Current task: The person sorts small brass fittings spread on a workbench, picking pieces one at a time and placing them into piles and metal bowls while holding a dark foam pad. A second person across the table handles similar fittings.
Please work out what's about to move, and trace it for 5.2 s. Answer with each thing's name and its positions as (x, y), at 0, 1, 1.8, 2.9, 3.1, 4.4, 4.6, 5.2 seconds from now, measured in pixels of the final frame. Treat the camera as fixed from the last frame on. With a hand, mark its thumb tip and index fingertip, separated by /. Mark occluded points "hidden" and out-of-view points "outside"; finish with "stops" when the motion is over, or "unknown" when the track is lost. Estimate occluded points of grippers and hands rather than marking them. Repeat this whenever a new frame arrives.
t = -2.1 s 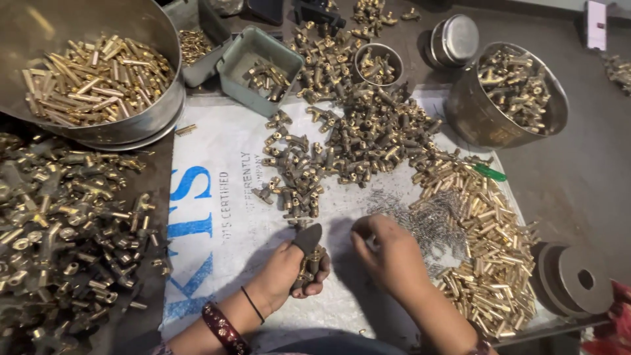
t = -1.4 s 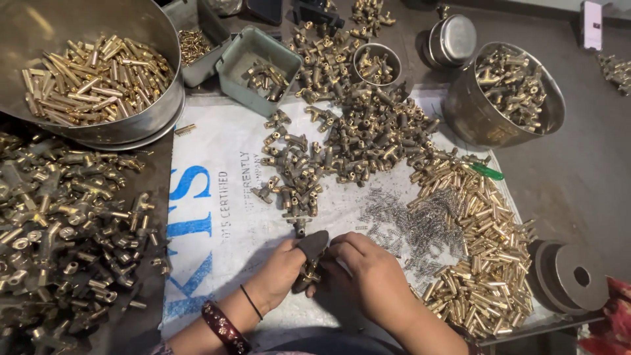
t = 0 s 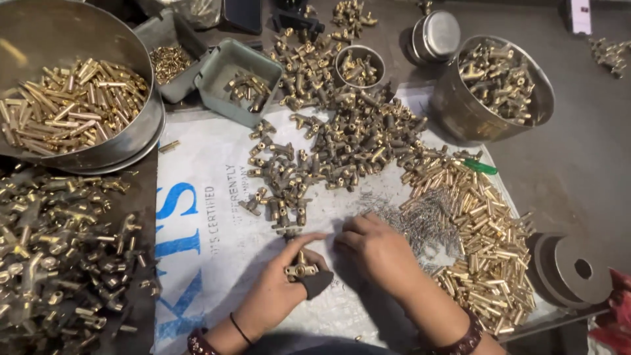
handful of brass fittings: (301, 268) (304, 282) (305, 281) (291, 299) (290, 299) (294, 299) (290, 300) hidden
left hand: (327, 281)/(329, 246) (319, 292)/(328, 282) (309, 293)/(326, 288) (309, 272)/(318, 287) (305, 266)/(319, 281) (306, 257)/(319, 279) (298, 248)/(313, 280) (64, 242)/(54, 210)
right hand: (348, 251)/(340, 238) (320, 281)/(322, 269) (402, 203)/(402, 191) (378, 264)/(376, 251) (422, 271)/(421, 260) (313, 284)/(319, 273) (320, 288)/(326, 276) (342, 264)/(340, 262)

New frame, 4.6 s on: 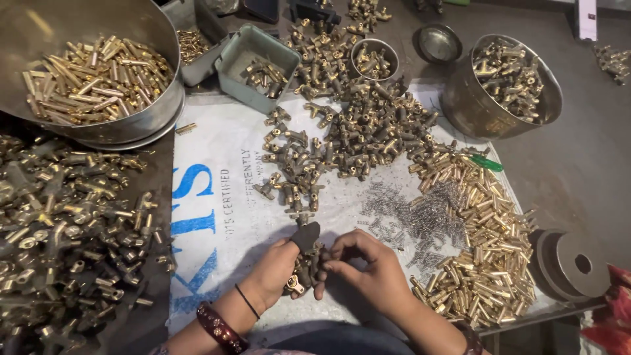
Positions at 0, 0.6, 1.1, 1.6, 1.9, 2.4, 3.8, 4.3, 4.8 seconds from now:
T-shaped brass fitting: (266, 189) (266, 189) (265, 186) (264, 182) (264, 180) (326, 215) (333, 251) (327, 265) (330, 263)
left hand: (310, 226)/(323, 258) (82, 206)/(72, 174) (258, 219)/(257, 191) (269, 202)/(270, 167) (251, 200)/(252, 181) (313, 217)/(328, 192) (334, 269)/(345, 257) (339, 281)/(336, 274) (341, 278)/(339, 277)
right hand: (330, 267)/(336, 255) (350, 247)/(348, 245) (354, 243)/(350, 242) (352, 241)/(349, 242) (372, 237)/(368, 236) (347, 272)/(348, 260) (403, 184)/(404, 174) (399, 184)/(401, 173) (338, 249)/(341, 247)

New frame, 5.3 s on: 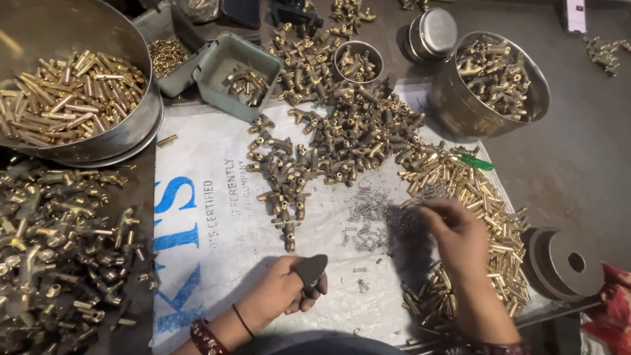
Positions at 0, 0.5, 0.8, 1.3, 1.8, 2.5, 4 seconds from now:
T-shaped brass fitting: (312, 286) (308, 285) (312, 285) (311, 285) (308, 284) (309, 282) (306, 272)
left hand: (316, 265)/(319, 290) (314, 258)/(319, 290) (317, 263)/(321, 288) (317, 264)/(321, 287) (315, 262)/(318, 287) (318, 259)/(319, 290) (307, 245)/(314, 279)
right hand: (423, 214)/(424, 204) (409, 218)/(426, 195) (349, 259)/(364, 213) (411, 245)/(404, 231) (390, 241)/(384, 228) (387, 242)/(386, 225) (373, 248)/(374, 240)

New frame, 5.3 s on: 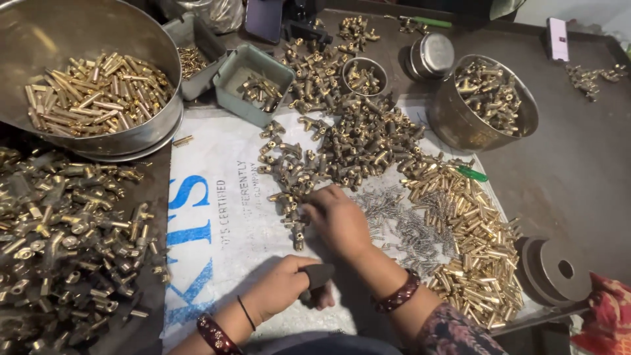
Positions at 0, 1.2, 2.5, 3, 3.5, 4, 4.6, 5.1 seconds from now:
T-shaped brass fitting: (306, 214) (320, 263) (323, 264) (312, 288) (312, 277) (311, 274) (300, 279) (306, 293)
left hand: (329, 267)/(325, 297) (330, 280)/(334, 266) (324, 278)/(334, 276) (321, 272)/(329, 278) (321, 253)/(328, 278) (318, 249)/(325, 274) (306, 250)/(318, 262) (321, 263)/(328, 285)
right hand: (306, 209)/(310, 200) (342, 265)/(339, 254) (343, 256)/(339, 248) (338, 268)/(335, 258) (377, 247)/(374, 238) (371, 239)/(373, 229) (321, 270)/(325, 262) (330, 232)/(330, 222)

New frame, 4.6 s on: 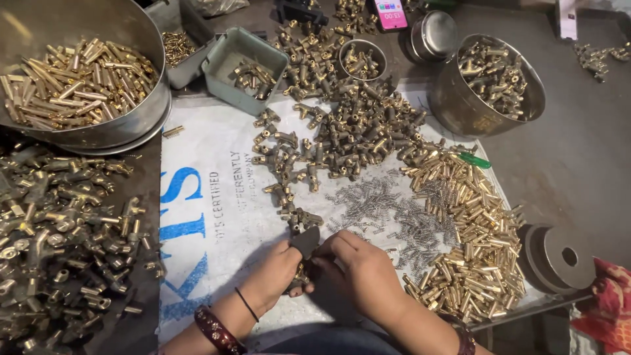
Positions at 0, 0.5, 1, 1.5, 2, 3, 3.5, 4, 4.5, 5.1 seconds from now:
T-shaped brass fitting: (300, 271) (305, 286) hidden hidden hidden hidden hidden hidden hidden hidden
T-shaped brass fitting: (310, 219) (311, 219) (306, 248) (313, 248) (310, 253) (312, 255) (313, 258) (314, 261) (303, 276) (291, 254)
brass pin: hidden hidden hidden hidden hidden hidden (405, 183) (324, 254) hidden hidden
left hand: (306, 242)/(318, 254) (320, 256)/(328, 278) (318, 250)/(327, 251) (322, 263)/(333, 259) (320, 267)/(330, 254) (318, 269)/(330, 260) (320, 269)/(330, 266) (318, 275)/(329, 269) (313, 252)/(318, 268) (290, 217)/(304, 258)
right hand: (320, 264)/(324, 255) (330, 224)/(330, 214) (346, 202)/(347, 193) (366, 166)/(365, 158) (335, 238)/(330, 225) (421, 178)/(427, 168) (407, 188)/(404, 182) (329, 247)/(329, 250) (393, 225)/(389, 217) (373, 236)/(373, 226)

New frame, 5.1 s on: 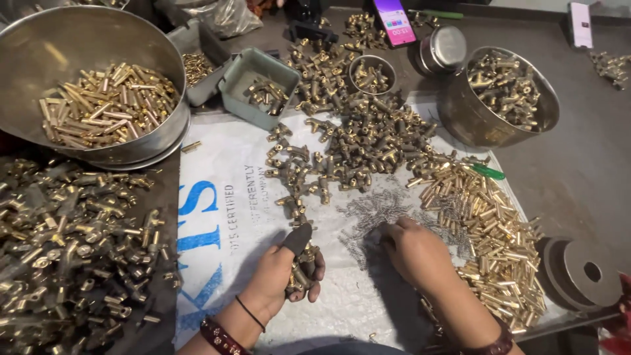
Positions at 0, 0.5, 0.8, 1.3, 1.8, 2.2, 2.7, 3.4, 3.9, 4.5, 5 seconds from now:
T-shaped brass fitting: (305, 234) (305, 234) (305, 234) (305, 234) (305, 234) (303, 232) (317, 262) (317, 257) (324, 262) stops
brass pin: hidden hidden hidden hidden hidden hidden hidden hidden hidden (400, 216) (339, 251)
left hand: (302, 226)/(317, 267) (302, 236)/(313, 254) (308, 235)/(317, 260) (217, 259)/(223, 230) (209, 250)/(209, 207) (296, 250)/(299, 241) (328, 277)/(331, 275) (331, 271)/(337, 263) (337, 275)/(344, 264) (319, 279)/(342, 264) (330, 279)/(337, 268)
right hand: (385, 245)/(386, 235) (327, 263)/(328, 252) (330, 269)/(327, 256) (360, 275)/(360, 269) (365, 280)/(366, 270) (385, 266)/(388, 258) (344, 210)/(346, 201) (352, 251)/(347, 242) (383, 212)/(385, 200) (408, 224)/(407, 202) (348, 254)/(344, 243)

